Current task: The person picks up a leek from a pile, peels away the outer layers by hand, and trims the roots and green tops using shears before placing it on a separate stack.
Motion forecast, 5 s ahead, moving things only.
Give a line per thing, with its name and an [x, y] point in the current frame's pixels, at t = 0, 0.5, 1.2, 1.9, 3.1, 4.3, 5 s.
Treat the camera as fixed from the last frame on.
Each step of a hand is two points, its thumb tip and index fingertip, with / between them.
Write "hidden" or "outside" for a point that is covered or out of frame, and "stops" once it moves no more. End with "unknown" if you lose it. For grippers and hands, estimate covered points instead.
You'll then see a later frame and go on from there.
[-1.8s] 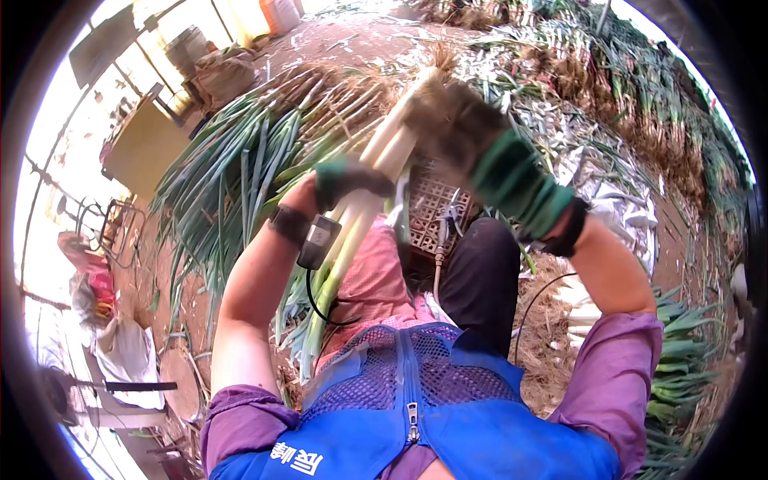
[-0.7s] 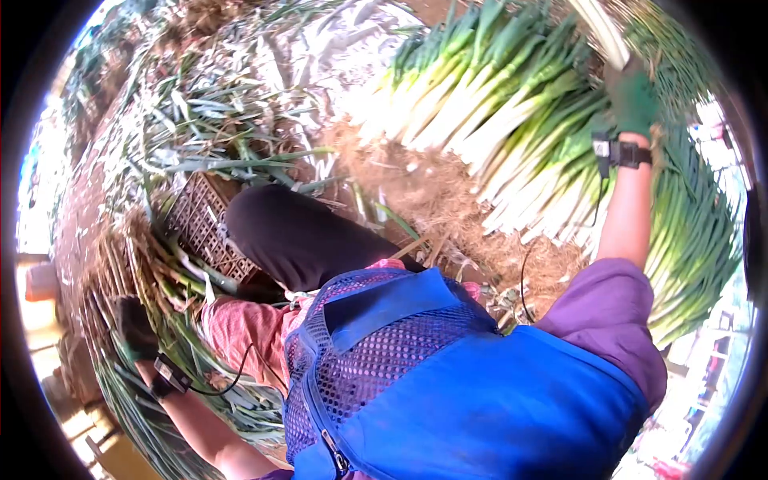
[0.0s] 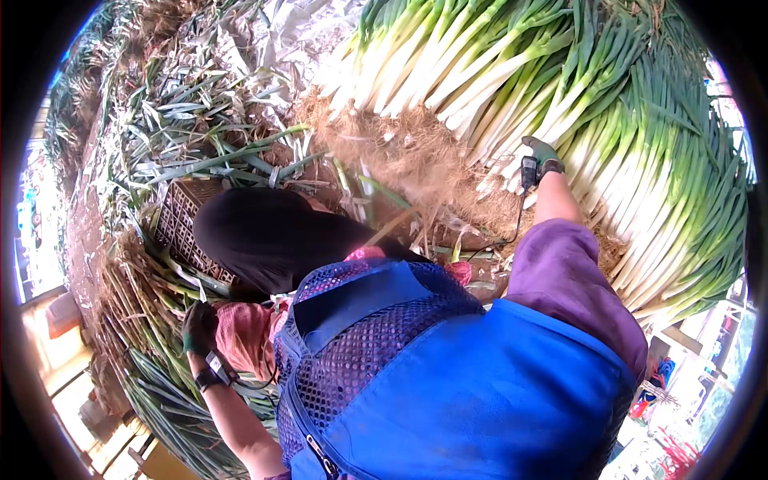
air nozzle gun with hose: hidden hidden hidden [194, 257] [199, 267] [209, 273] [203, 280]
bunch of unpeeled leeks: hidden hidden hidden [148, 341] [163, 313] [188, 300] [188, 300]
left hand: [197, 302]/[203, 305] [239, 270]/[247, 271] [197, 310]/[200, 301] [177, 330]/[175, 330] [179, 336]/[174, 342] [185, 399]/[188, 409] [167, 328]/[163, 338]
right hand: [522, 136]/[523, 143] [517, 135]/[523, 146] [211, 202]/[202, 173] [181, 301]/[183, 286] [184, 302]/[183, 289] [189, 308]/[187, 298] [182, 314]/[181, 303]

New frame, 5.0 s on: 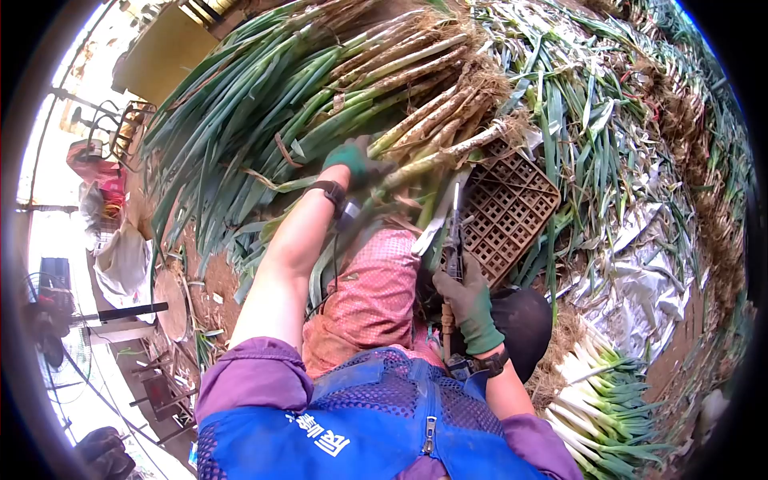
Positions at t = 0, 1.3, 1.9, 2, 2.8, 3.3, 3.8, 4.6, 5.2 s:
air nozzle gun with hose: [454, 250] [502, 289] [454, 404] [453, 405] [443, 397] [438, 402] [457, 360] [465, 338] [466, 310]
slender leek: [384, 188] [382, 294] [422, 332] [424, 345] [421, 338] [425, 338] [411, 346] [403, 370] [401, 377]
left hand: [391, 164]/[368, 137] [417, 291]/[430, 274] [424, 331]/[420, 313] [430, 349]/[425, 331] [419, 345]/[425, 328] [429, 339]/[422, 336] [404, 347]/[405, 335] [397, 365]/[401, 346] [395, 372]/[398, 354]
right hand: [440, 273]/[447, 256] [482, 310]/[488, 296] [442, 436]/[453, 411] [440, 439]/[451, 413] [436, 432]/[448, 403] [428, 438]/[445, 410] [444, 393]/[453, 378] [448, 366]/[454, 347] [452, 342]/[461, 325]

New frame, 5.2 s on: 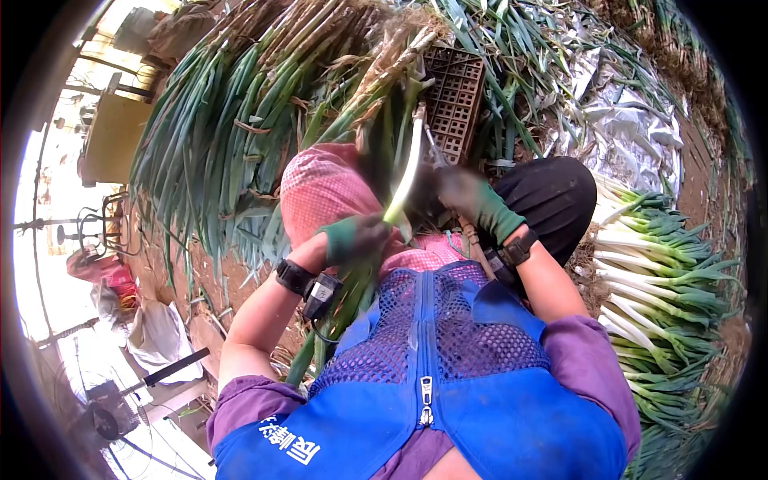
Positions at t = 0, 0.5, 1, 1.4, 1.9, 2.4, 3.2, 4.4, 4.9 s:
air nozzle gun with hose: [440, 162] [440, 156] [437, 145] [457, 162] [445, 161] [449, 160] [455, 196] [466, 137] [474, 161]
slender leek: [392, 214] [391, 211] [391, 209] [369, 193] [369, 193] [369, 193] hidden hidden hidden
long leek: hidden hidden hidden hidden [353, 106] [192, 71] [404, 145] [409, 152] [413, 160]
left hand: [394, 228]/[395, 222] [389, 225]/[393, 226] [389, 235]/[390, 229] [335, 118]/[341, 120] [363, 116]/[354, 110] [208, 60]/[206, 63] [386, 118]/[377, 123] [392, 168]/[386, 162] [427, 176]/[411, 169]
right hand: [443, 194]/[448, 184] [440, 179]/[445, 176] [437, 171]/[444, 166] [452, 182]/[460, 181] [435, 174]/[448, 171] [440, 178]/[452, 173] [457, 230]/[457, 211] [452, 153]/[462, 159] [464, 194]/[472, 196]

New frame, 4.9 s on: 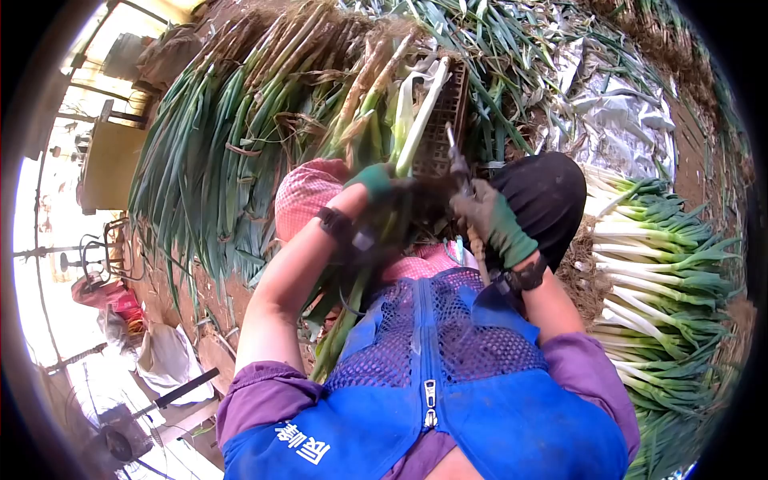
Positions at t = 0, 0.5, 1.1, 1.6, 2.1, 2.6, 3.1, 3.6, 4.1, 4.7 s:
air nozzle gun with hose: [460, 168] [451, 132] [451, 123] [466, 135] [448, 135] [454, 130] [449, 140] [439, 180] [412, 204] [420, 178]
long leek: [401, 172] [396, 189] [383, 170] [393, 180] stops
thick leafy leek: hidden hidden hidden [345, 110] [348, 111] [189, 118] [133, 68] [373, 140] [365, 148] [364, 142]
left hand: [415, 187]/[400, 181] [408, 204]/[401, 211] [378, 176]/[404, 192] [355, 120]/[348, 122] [351, 117]/[340, 113] [190, 105]/[187, 105] [176, 24]/[166, 17] [378, 136]/[372, 135] [353, 151]/[343, 156] [358, 143]/[344, 150]
right hand: [452, 201]/[461, 203] [445, 151]/[458, 158] [444, 137]/[455, 146] [466, 154]/[463, 157] [441, 150]/[444, 149] [448, 150]/[451, 152] [455, 165]/[450, 163] [440, 205]/[438, 200] [420, 239]/[428, 228] [421, 211]/[425, 207]

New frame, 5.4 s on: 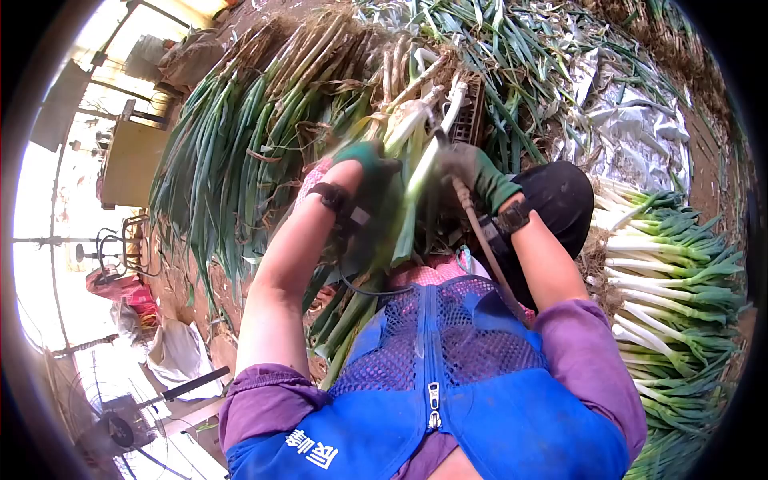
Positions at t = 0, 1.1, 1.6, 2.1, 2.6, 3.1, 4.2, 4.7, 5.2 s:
air nozzle gun with hose: [440, 140] [456, 161] [483, 152] [477, 156] [465, 142] [460, 145] [421, 188] [406, 177] [404, 151]
thick leafy leek: [386, 150] [366, 144] [331, 52] [405, 151] stops
leek with dry outer leaves: hidden hidden hidden [373, 104] [373, 99] [317, 91] [356, 137] [360, 144] [351, 143]
left hand: [395, 165]/[380, 158] [357, 161]/[365, 154] [348, 60]/[347, 59] [405, 149]/[393, 153] [376, 101]/[368, 94] [328, 87]/[325, 81] [343, 135]/[343, 127] [345, 167]/[343, 161] [345, 144]/[333, 139]
right hand: [437, 154]/[442, 159] [456, 174]/[449, 175] [484, 172]/[474, 174] [475, 173]/[470, 177] [461, 168]/[463, 166] [455, 169]/[458, 166] [431, 219]/[429, 215] [403, 205]/[415, 208] [400, 176]/[414, 184]

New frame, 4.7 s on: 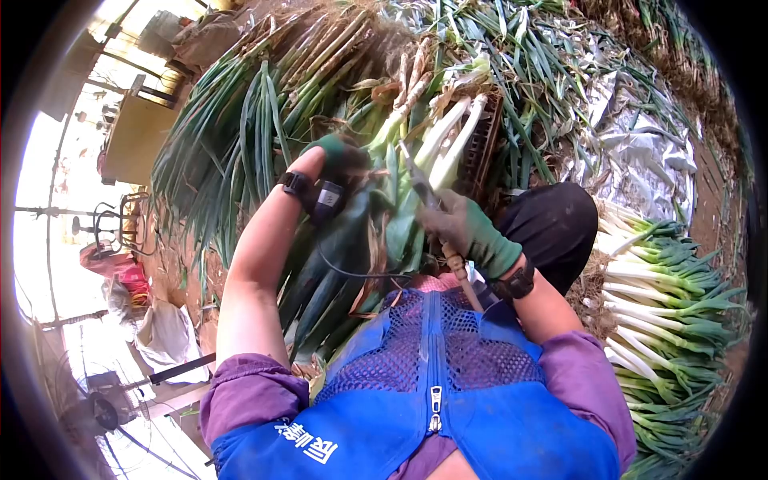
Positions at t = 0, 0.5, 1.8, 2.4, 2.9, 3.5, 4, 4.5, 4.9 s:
air nozzle gun with hose: [424, 188] [424, 161] [424, 184] [437, 137] [438, 112] [428, 114] [488, 135] [486, 150] [486, 150]
leek with dry outer leaves: [376, 146] [368, 145] [377, 150] [377, 166] [374, 170] [391, 135] [244, 85] [345, 102] [427, 138]
left hand: [357, 168]/[356, 161] [361, 146]/[349, 139] [367, 171]/[371, 159] [371, 184]/[381, 171] [362, 186]/[371, 179] [395, 152]/[390, 147] [251, 79]/[255, 75] [363, 112]/[358, 118] [445, 147]/[432, 153]
right hand: [419, 218]/[429, 220] [418, 187]/[430, 195] [428, 211]/[430, 216] [432, 149]/[437, 163] [429, 125]/[439, 141] [423, 129]/[429, 143] [475, 153]/[484, 154] [451, 158]/[452, 165] [435, 164]/[434, 164]

